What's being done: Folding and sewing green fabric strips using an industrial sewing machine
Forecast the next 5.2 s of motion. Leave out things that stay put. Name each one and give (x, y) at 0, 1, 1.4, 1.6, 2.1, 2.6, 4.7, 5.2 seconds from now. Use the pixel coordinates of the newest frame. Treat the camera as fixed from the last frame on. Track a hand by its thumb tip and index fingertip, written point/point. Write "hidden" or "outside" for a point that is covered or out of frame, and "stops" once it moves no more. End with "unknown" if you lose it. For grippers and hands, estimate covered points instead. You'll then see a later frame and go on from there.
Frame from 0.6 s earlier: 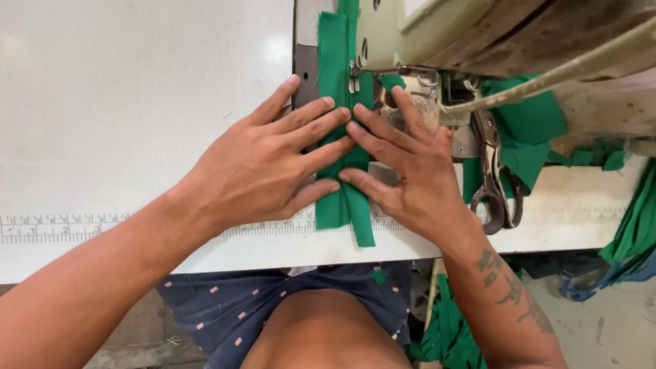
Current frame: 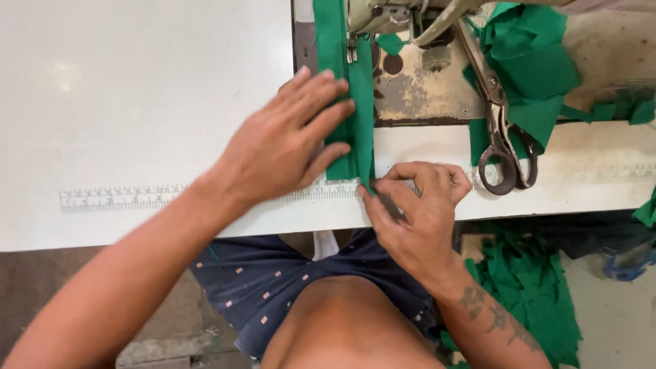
green fabric strip piece: (344, 84) (343, 84) (342, 83) (341, 85) (337, 45) (330, 30) hidden outside
left hand: (351, 150)/(354, 111) (344, 168)/(356, 148) (343, 168)/(345, 137) (346, 172)/(347, 144) (339, 136)/(343, 113) (336, 128)/(346, 104) unknown
right hand: (362, 186)/(376, 194) (365, 173)/(381, 167) (351, 171)/(351, 122) (352, 172)/(350, 126) (358, 134)/(350, 95) (357, 137)/(350, 102) unknown

